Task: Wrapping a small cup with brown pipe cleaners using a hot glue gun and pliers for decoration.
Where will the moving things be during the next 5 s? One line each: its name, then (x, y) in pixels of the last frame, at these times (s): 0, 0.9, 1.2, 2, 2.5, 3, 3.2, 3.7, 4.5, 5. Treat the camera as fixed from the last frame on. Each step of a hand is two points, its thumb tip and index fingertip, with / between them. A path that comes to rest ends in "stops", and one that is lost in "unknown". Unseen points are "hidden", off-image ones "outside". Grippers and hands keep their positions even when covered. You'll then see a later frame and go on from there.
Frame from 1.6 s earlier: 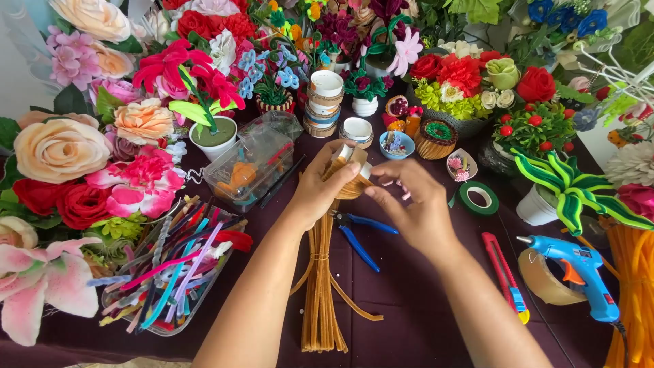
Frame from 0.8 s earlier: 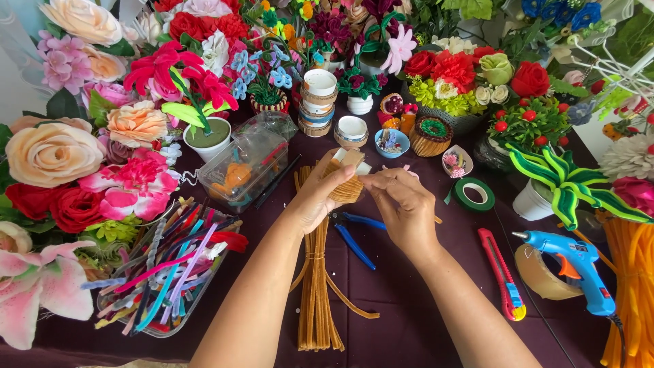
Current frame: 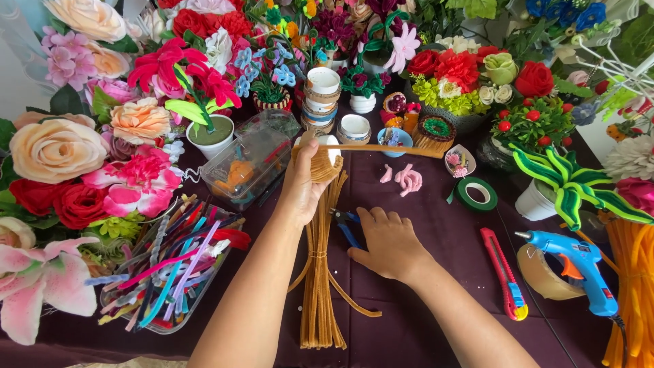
small white cup wrapped in brown pipe cleaners: (321, 159) (335, 162) (335, 162) (309, 153) (339, 162) (358, 174) (357, 170) (359, 170) (358, 173) (329, 161)
blue-handled pliers: (348, 227) (366, 193) (366, 194) (357, 209) (355, 232) stops
brown pipe cleaner: (383, 149) (404, 150) (408, 147) (379, 196) (379, 196) hidden hidden hidden hidden (376, 197)
left hand: (318, 136)/(318, 141) (345, 160)/(330, 138) (347, 161)/(332, 138) (310, 143)/(295, 134) (351, 160)/(343, 135) (368, 178)/(364, 146) (372, 181)/(361, 145) (375, 181)/(357, 140) (375, 181)/(360, 141) (307, 142)/(327, 132)
right hand: (349, 251)/(362, 213) (363, 197)/(353, 199) (361, 191)/(353, 206) (351, 218)/(362, 203) (379, 177)/(372, 178) (374, 181)/(370, 184) (379, 177)/(375, 181) (374, 180)/(375, 179) (366, 176)/(364, 180) (360, 195)/(361, 189)

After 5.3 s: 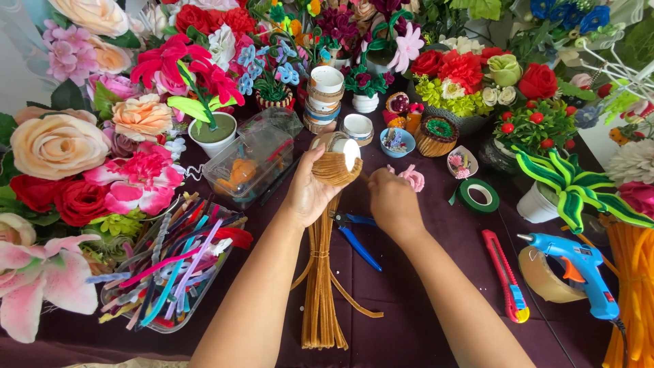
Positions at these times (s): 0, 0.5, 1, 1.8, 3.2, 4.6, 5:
small white cup wrapped in brown pipe cleaners: (336, 159) (351, 166) (350, 166) (351, 168) (363, 196) (348, 171) (350, 172)
brown pipe cleaner: (370, 179) (383, 168) (376, 174) (369, 178) (384, 245) (370, 185) (372, 179)
left hand: (319, 139)/(339, 135) (365, 170)/(349, 142) (371, 174)/(353, 141) (357, 163)/(349, 147) (378, 213)/(380, 176) (357, 165)/(353, 147) (344, 162)/(354, 154)
right hand: (372, 185)/(375, 185) (384, 173)/(382, 168) (371, 175)/(372, 177) (367, 178)/(365, 174) (380, 196)/(375, 189) (363, 185)/(362, 184) (369, 178)/(361, 177)

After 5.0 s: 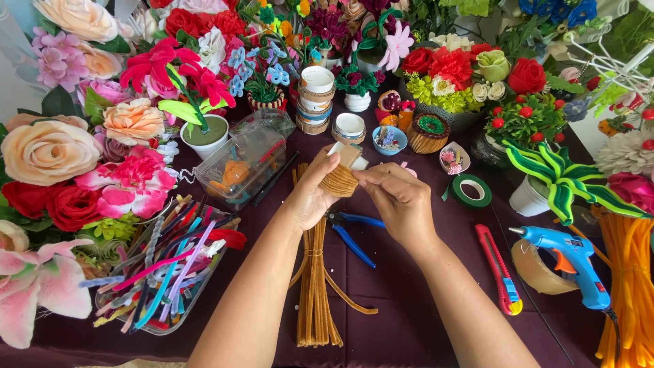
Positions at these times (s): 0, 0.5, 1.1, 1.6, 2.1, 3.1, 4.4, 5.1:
small white cup wrapped in brown pipe cleaners: (342, 171) (341, 173) (320, 160) (310, 151) (322, 154) (325, 156) (337, 162) (346, 164)
blue-handled pliers: (350, 229) (350, 229) (350, 229) (361, 189) (355, 186) (355, 186) (351, 230) (351, 230)
brown pipe cleaner: (358, 176) (359, 180) (351, 140) (346, 133) (367, 142) (374, 145) (371, 192) (371, 192)
left hand: (335, 160)/(346, 153) (358, 176)/(355, 154) (317, 137)/(317, 142) (314, 141)/(302, 132) (334, 153)/(314, 130) (340, 156)/(320, 129) (347, 160)/(338, 134) (356, 165)/(343, 136)
right hand: (359, 176)/(352, 175) (359, 180)/(353, 180) (340, 252)/(356, 212) (356, 199)/(350, 201) (351, 192)/(345, 200) (350, 187)/(348, 211) (372, 171)/(366, 168) (366, 169)/(367, 171)

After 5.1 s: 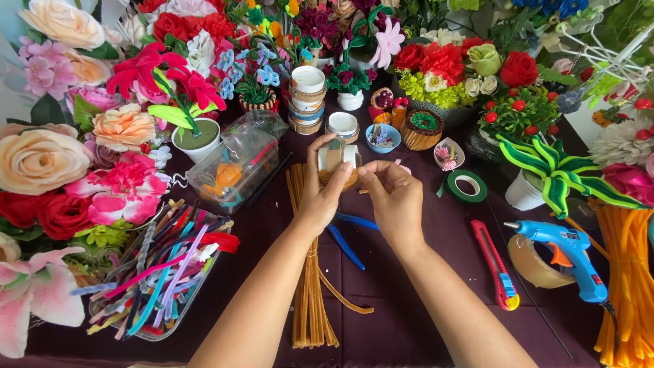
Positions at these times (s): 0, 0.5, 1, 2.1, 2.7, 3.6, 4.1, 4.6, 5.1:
small white cup wrapped in brown pipe cleaners: (338, 165) (339, 164) (342, 168) (336, 168) (337, 172) (337, 173) (340, 185) (342, 193) (343, 195)
brown pipe cleaner: (364, 191) (364, 191) hidden (382, 146) (354, 165) (343, 168) stops
left hand: (348, 165)/(335, 136) (356, 172)/(337, 138) (358, 175)/(344, 142) (330, 153)/(336, 145) (359, 171)/(341, 146) (349, 162)/(343, 147) (349, 163)/(350, 168) (351, 164)/(354, 186) (355, 166)/(357, 191)
right hand: (359, 169)/(360, 171) (354, 173)/(357, 174) (350, 174)/(351, 179) (387, 158)/(384, 156) (363, 172)/(362, 165) (354, 178)/(353, 176) (355, 190)/(350, 183) (355, 191)/(350, 186) (359, 184)/(354, 189)

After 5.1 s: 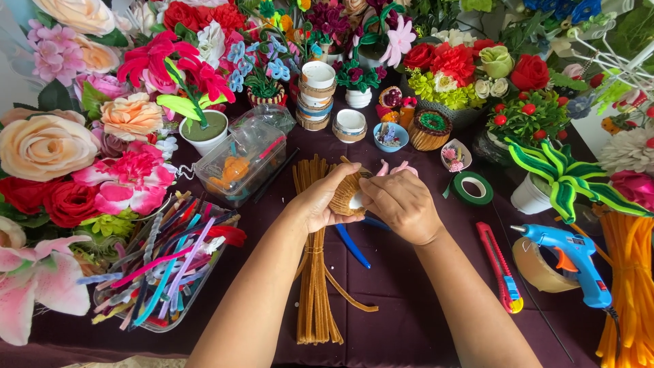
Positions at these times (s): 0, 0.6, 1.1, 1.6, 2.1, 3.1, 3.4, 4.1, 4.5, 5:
small white cup wrapped in brown pipe cleaners: (349, 192) (354, 195) (353, 197) (355, 191) (351, 184) (334, 182) (335, 182) (336, 169) (343, 163) (342, 161)
brown pipe cleaner: (347, 164) (363, 181) hidden hidden hidden hidden hidden hidden hidden hidden
brown pipe cleaner: hidden hidden hidden hidden hidden hidden (311, 318) (430, 202) (384, 182) (387, 182)
left hand: (364, 163)/(362, 189) (377, 200)/(371, 180) (376, 208)/(371, 173) (369, 220)/(364, 177) (363, 213)/(359, 168) (351, 176)/(341, 166) (349, 175)/(344, 169) (351, 161)/(345, 145) (357, 167)/(349, 133) (361, 165)/(350, 128)
right hand: (368, 181)/(362, 186) (371, 185)/(368, 179) (366, 193)/(362, 182) (364, 207)/(361, 197) (358, 201)/(358, 191) (316, 289)/(313, 291) (315, 310)/(309, 310) (425, 151)/(421, 144) (372, 175)/(359, 166) (377, 176)/(359, 168)

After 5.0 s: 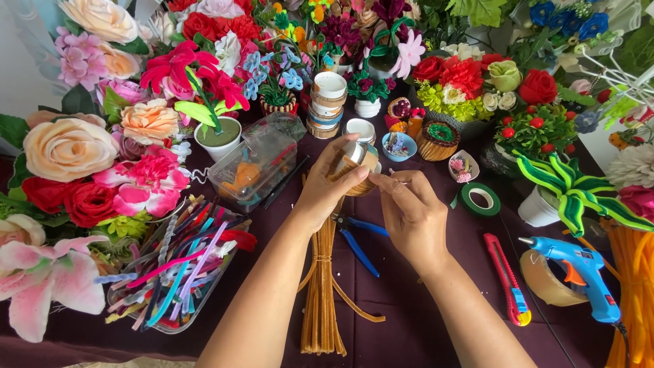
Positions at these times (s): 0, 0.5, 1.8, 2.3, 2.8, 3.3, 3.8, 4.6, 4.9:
small white cup wrapped in brown pipe cleaners: (354, 169) (350, 168) (357, 181) (344, 167) (348, 169) (349, 172) (329, 163) (328, 160) (335, 164)
blue-handled pliers: (359, 236) (359, 236) (359, 236) (359, 236) (359, 236) (359, 236) (359, 236) (361, 200) (365, 196)
brown pipe cleaner: (399, 190) (411, 208) (411, 241) (378, 183) (383, 187) (399, 198) (409, 172) (411, 147) (412, 162)
left hand: (373, 173)/(362, 137) (364, 171)/(356, 141) (377, 206)/(369, 158) (360, 166)/(354, 140) (329, 142)/(352, 139) (354, 158)/(358, 150) (334, 149)/(337, 144) (336, 145)/(333, 140) (348, 158)/(327, 136)
right hand: (389, 184)/(371, 176) (375, 184)/(371, 180) (365, 193)/(369, 183) (362, 181)/(362, 180) (364, 177)/(360, 177) (370, 177)/(364, 176) (354, 207)/(367, 202) (360, 206)/(345, 196) (362, 201)/(351, 197)

